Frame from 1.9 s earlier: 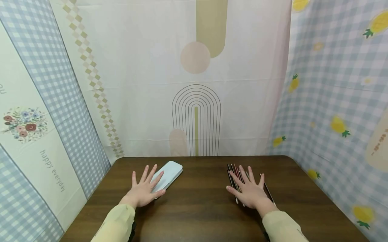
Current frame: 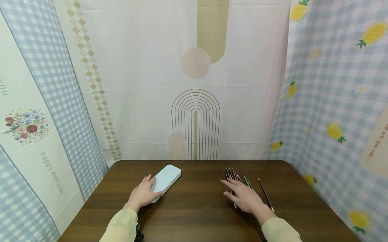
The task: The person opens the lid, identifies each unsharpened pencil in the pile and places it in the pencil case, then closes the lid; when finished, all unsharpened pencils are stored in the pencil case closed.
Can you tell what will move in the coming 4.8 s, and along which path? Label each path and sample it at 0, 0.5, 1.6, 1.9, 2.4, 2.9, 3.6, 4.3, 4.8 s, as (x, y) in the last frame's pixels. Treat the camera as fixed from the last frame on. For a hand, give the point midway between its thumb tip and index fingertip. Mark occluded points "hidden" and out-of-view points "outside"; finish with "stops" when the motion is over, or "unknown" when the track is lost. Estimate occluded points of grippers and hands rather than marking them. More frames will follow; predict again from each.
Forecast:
light blue pencil case: (165, 182) (166, 182) (176, 192) (176, 192) (186, 195) (190, 194) stops
left hand: (161, 185) (162, 187) (167, 193) (168, 193) (180, 195) (187, 196) (189, 200) stops
right hand: (224, 186) (223, 187) (205, 190) (202, 193) (203, 195) (207, 193) stops

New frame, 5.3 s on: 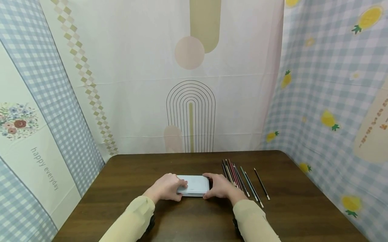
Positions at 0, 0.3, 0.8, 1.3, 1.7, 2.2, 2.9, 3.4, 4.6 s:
left hand: (185, 192) (184, 192) (184, 191) (185, 190) (181, 188) (172, 186) (169, 177) (169, 169) (165, 165)

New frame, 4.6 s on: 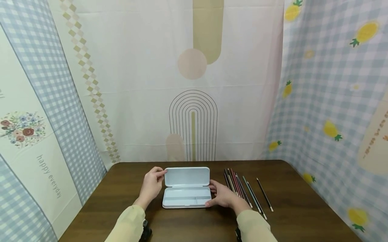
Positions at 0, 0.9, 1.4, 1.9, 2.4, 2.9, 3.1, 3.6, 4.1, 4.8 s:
left hand: (166, 174) (169, 183) (170, 183) (169, 186) (171, 187) (169, 191) stops
right hand: (208, 192) (209, 192) (209, 192) (209, 192) (209, 193) (208, 193) (208, 193) (209, 190) (227, 180) (251, 192)

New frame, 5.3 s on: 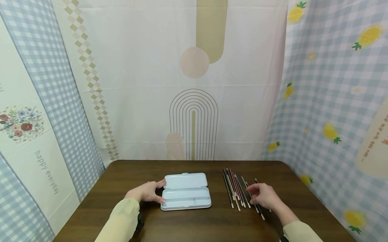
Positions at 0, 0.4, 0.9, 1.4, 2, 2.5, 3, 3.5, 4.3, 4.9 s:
green unsharpened pencil: (250, 194) (250, 194) (250, 194) (251, 194) (251, 194) (249, 194) (249, 194) (250, 193) (243, 186) (217, 185)
right hand: (250, 196) (251, 196) (250, 196) (252, 195) (251, 196) (251, 196) (252, 196) (254, 194) (248, 190) (224, 189)

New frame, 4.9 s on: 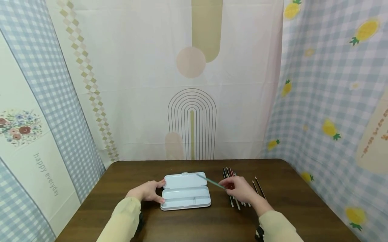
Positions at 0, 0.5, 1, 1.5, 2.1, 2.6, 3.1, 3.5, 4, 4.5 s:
green unsharpened pencil: (217, 184) (190, 188) (185, 192) (183, 195) (183, 195) (183, 198) hidden hidden hidden hidden
right hand: (224, 188) (204, 190) (196, 192) (194, 193) (193, 193) (195, 193) (200, 186) (221, 178) (239, 182) (244, 189)

